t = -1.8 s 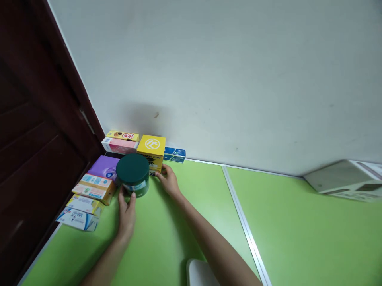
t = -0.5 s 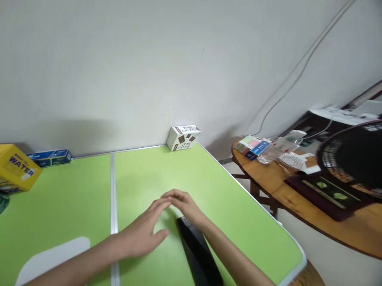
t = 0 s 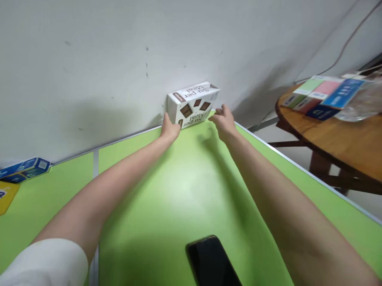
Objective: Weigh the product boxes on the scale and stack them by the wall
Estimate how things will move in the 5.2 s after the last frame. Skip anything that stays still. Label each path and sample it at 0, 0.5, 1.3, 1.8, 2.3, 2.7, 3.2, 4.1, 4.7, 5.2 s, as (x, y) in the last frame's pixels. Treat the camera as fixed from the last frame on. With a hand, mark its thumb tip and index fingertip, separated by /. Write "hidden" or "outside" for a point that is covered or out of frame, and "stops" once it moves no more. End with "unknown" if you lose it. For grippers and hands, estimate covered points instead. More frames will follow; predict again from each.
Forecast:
white and brown Super Meal box: (192, 106) (183, 131) outside outside (36, 228) (46, 174) (51, 171) stops
right hand: (206, 118)/(216, 102) (190, 141)/(193, 133) outside unknown

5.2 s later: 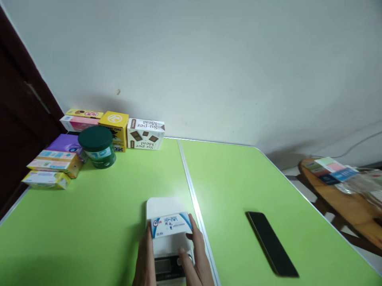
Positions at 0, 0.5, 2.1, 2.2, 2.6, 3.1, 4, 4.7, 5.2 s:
blue and white soap box: (171, 225) (167, 227) (250, 140) (248, 140) (244, 141) stops
yellow and white soap box: (47, 180) (47, 180) (47, 180) (47, 180) (47, 180) (47, 180) (118, 223) (172, 225) (256, 189)
left hand: (157, 273)/(146, 231) (125, 244)/(123, 213) (244, 142)/(243, 142) (242, 144)/(243, 143) (236, 183)/(241, 184) (149, 232)/(150, 228) (104, 265)/(91, 229) (135, 238)/(136, 215) (247, 193)/(248, 186)
right hand: (182, 246)/(187, 219) (218, 228)/(223, 205) unknown

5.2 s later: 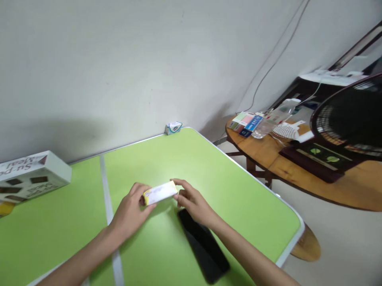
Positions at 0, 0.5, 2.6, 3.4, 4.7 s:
yellow and white soap box: (161, 193) (179, 130) hidden hidden (177, 130)
left hand: (152, 203)/(154, 193) (177, 135)/(173, 128) outside outside outside
right hand: (174, 194)/(169, 181) (186, 133)/(183, 126) outside outside outside/(52, 277)

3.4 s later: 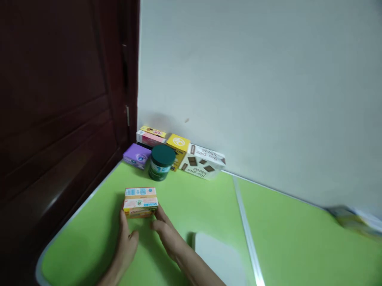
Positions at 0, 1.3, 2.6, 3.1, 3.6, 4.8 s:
orange and pastel pack: (141, 202) (230, 275) outside outside outside hidden
left hand: (135, 228)/(122, 204) outside/(202, 241) outside outside outside/(381, 230) (199, 269)/(217, 248)
right hand: (153, 230)/(148, 195) outside/(250, 259) outside outside outside unknown

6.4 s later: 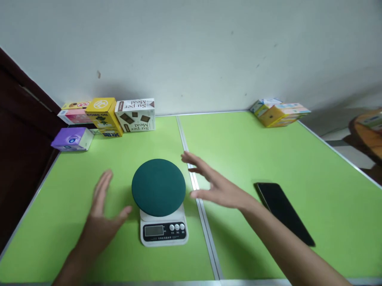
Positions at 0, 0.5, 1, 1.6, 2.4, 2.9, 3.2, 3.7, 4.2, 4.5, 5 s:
white and brown Super Meal box: (135, 115) (135, 115) (135, 115) (135, 115) (135, 115) (135, 115) (135, 115) (151, 126) (165, 183) (157, 186) (158, 184)
dark green lidded tub: (159, 188) (154, 188) (344, 155) (315, 118) (305, 123) stops
left hand: (128, 205)/(110, 173) (147, 198)/(142, 182) (319, 166)/(310, 136) unknown

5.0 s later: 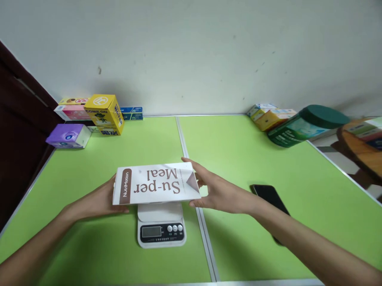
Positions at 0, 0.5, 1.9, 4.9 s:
white and brown Super Meal box: (156, 184) (205, 134) (253, 97) (274, 96)
left hand: (129, 209)/(134, 176) (204, 142)/(187, 117) (236, 114)/(238, 107) (137, 203)/(111, 170)
right hand: (190, 203)/(180, 163) (245, 160)/(243, 136) (243, 124)/(252, 112) (203, 209)/(203, 173)

